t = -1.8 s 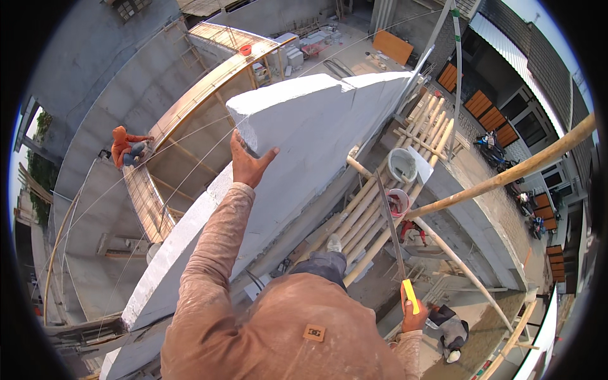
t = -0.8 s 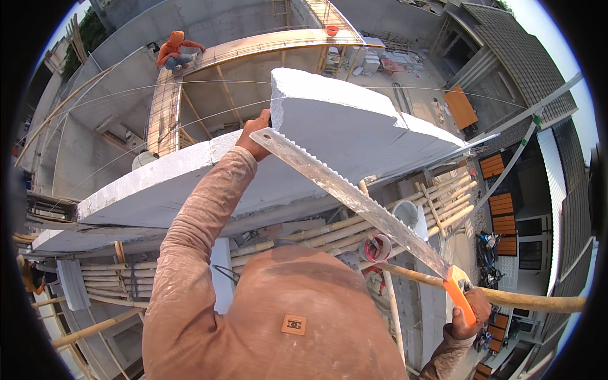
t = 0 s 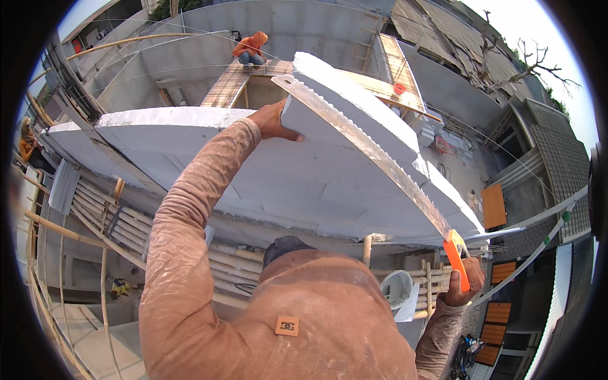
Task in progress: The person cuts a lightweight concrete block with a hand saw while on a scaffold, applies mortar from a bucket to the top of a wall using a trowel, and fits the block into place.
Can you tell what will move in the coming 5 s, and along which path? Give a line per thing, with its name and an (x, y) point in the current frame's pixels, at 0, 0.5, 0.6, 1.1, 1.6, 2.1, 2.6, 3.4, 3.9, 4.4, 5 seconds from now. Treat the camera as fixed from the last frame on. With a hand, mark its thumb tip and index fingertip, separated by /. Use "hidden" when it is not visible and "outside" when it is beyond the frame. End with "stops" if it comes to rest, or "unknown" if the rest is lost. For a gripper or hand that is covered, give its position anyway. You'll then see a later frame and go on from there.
hand saw with orange handle: (388, 166) (379, 166) (379, 166) (386, 181) (396, 194) (406, 205) (410, 209) (446, 243) (452, 262) (382, 323) (291, 317)
left hand: (298, 141)/(299, 105) (293, 141)/(297, 111) (294, 142)/(298, 111) (285, 144)/(291, 118) (280, 144)/(288, 119) (274, 144)/(284, 119) (272, 145)/(279, 122) (264, 147)/(271, 123) (271, 121)/(266, 99) (286, 136)/(288, 109) (301, 131)/(305, 100)
right hand: (452, 271)/(455, 269) (450, 264)/(453, 264) (450, 265)/(453, 264) (455, 267)/(458, 268) (457, 269)/(460, 272) (460, 270)/(465, 271) (464, 269)/(467, 271) (485, 296)/(486, 300) (454, 333)/(443, 340) (343, 351)/(338, 351) (251, 337)/(247, 338)

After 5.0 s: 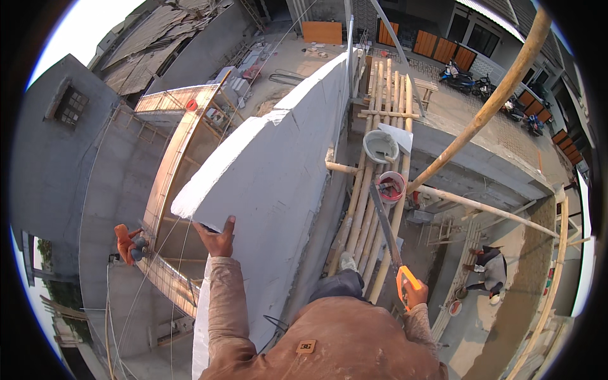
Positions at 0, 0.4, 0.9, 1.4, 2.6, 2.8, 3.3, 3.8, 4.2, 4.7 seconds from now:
hand saw with orange handle: (391, 245) (408, 281) (389, 322) (392, 339) (402, 263) (402, 259) (390, 259) stops
triangular white concrete block: (226, 185) (238, 199) (360, 242) (400, 259) (388, 246) (389, 246) (379, 240) stops
left hand: (233, 218)/(205, 208) (245, 227)/(217, 213) (322, 240)/(317, 234) (381, 254)/(376, 235) (387, 232)/(383, 229) (387, 231)/(381, 229) (380, 223)/(374, 221) (383, 223)/(378, 219) (387, 224)/(383, 222) (387, 224)/(383, 222)
right hand: (406, 281)/(407, 284) (411, 310)/(411, 313) (387, 331)/(387, 333) (373, 359)/(369, 363) (387, 289)/(388, 291) (388, 286)/(389, 288) (383, 285)/(383, 288) (381, 284)/(383, 286) stops

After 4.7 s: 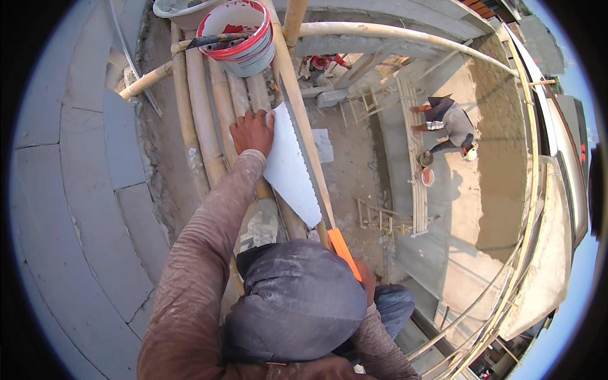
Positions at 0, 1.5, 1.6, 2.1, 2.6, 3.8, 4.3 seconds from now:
hand saw with orange handle: (314, 185) (311, 174) (308, 170) (314, 179) (313, 177) (318, 207) (314, 182)
triangular white concrete block: (282, 161) (278, 151) stops
left hand: (271, 115)/(262, 116) (265, 134)/(229, 135) stops
right hand: (335, 270)/(341, 265) (327, 246)/(340, 217) (323, 239)/(335, 211) (330, 248)/(341, 222) (329, 248)/(341, 220) (339, 287)/(350, 258) (331, 249)/(343, 222)

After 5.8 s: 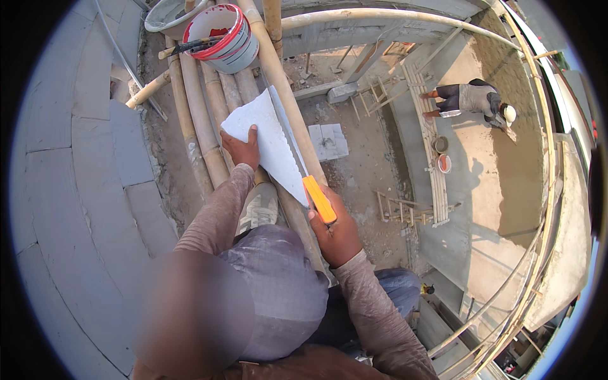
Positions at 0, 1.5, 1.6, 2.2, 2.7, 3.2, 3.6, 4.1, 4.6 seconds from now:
hand saw with orange handle: (294, 152) (298, 172) (291, 142) (309, 194) (314, 208) (313, 194) (307, 198) (308, 202) (309, 194)
left hand: (254, 128)/(222, 129) (263, 154)/(244, 140) (263, 153)/(244, 139) (266, 151)/(243, 141) (265, 154)/(244, 141) (264, 150)/(247, 139) (262, 148)/(247, 140) (264, 149)/(248, 141) (267, 149)/(246, 141)
right hand: (310, 215)/(325, 185) (325, 263)/(338, 231) (308, 221)/(320, 191) (330, 278)/(342, 247) (336, 290)/(348, 259) (330, 276)/(341, 245) (329, 281)/(339, 247) (332, 287)/(341, 256) (330, 276)/(339, 246)

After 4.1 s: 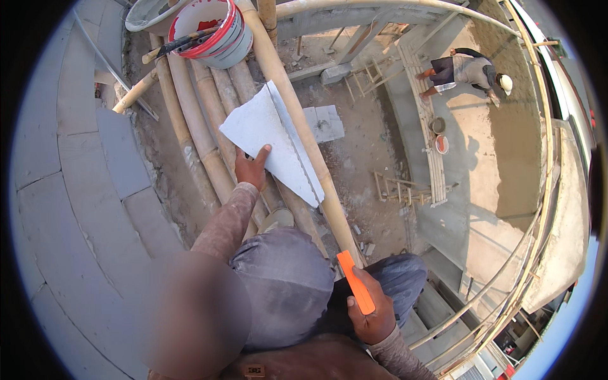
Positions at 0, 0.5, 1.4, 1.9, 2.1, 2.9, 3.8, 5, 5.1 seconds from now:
hand saw with orange handle: (320, 209) (321, 201) (321, 208) (317, 191) (299, 158) (301, 153) (307, 159) (323, 210) (305, 172)
right hand: (348, 292)/(356, 262) (345, 282)/(353, 252) (345, 284)/(355, 253) (342, 274)/(350, 244) (323, 229)/(332, 200) (321, 226)/(330, 196) (324, 232)/(331, 203) (349, 284)/(357, 253) (331, 246)/(340, 214)

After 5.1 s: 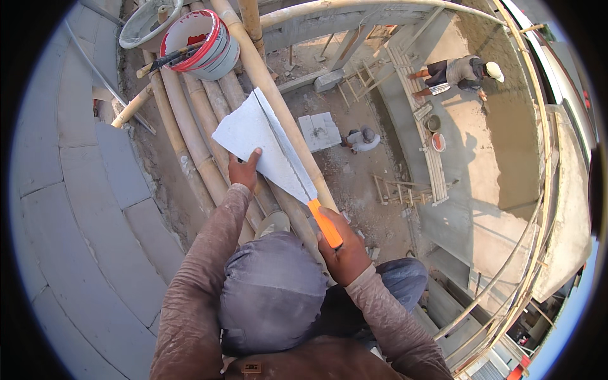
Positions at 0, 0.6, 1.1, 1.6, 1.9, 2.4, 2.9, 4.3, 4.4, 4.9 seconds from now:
hand saw with orange handle: (295, 171) (295, 161) (286, 148) (290, 154) (316, 210) (314, 207) (319, 217) (305, 189) (313, 204) (315, 212)
left hand: (263, 147)/(244, 142) (255, 125)/(220, 137) (255, 126)/(219, 139) (255, 126)/(220, 137) (250, 126)/(220, 136) (247, 125)/(215, 134) (246, 123)/(216, 132) (243, 121)/(223, 127) (242, 121)/(223, 126) (240, 119)/(216, 132)
right hand: (323, 242)/(331, 210) (326, 236)/(334, 204) (316, 219)/(327, 188) (321, 226)/(331, 196) (358, 296)/(365, 258) (343, 290)/(352, 252) (350, 298)/(354, 264) (335, 267)/(339, 240) (342, 278)/(344, 249) (351, 289)/(345, 264)

